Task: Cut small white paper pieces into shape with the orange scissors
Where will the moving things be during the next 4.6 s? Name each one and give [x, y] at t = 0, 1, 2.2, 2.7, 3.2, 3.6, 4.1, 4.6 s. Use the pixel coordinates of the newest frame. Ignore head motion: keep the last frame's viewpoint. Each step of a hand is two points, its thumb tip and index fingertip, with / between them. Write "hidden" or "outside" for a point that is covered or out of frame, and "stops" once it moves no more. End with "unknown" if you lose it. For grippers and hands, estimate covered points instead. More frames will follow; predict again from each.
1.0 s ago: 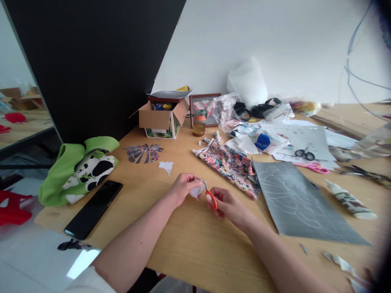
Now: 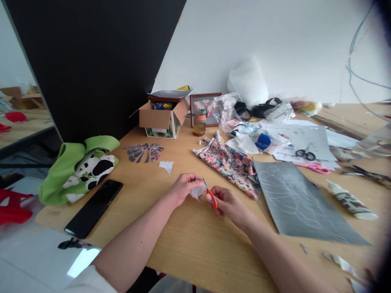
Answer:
orange-handled scissors: [211, 196] [219, 187] [216, 189] [213, 190] [208, 197] stops
small white paper piece: [198, 191] [203, 190] [204, 188] [196, 176] stops
left hand: [207, 185]/[204, 184] [210, 192]/[205, 187] [209, 194]/[206, 192] [203, 182]/[200, 179] stops
right hand: [204, 197]/[212, 202] [214, 183]/[217, 185] [209, 189]/[217, 184] [207, 190]/[210, 192] [202, 199]/[206, 201] [202, 199]/[206, 202] stops

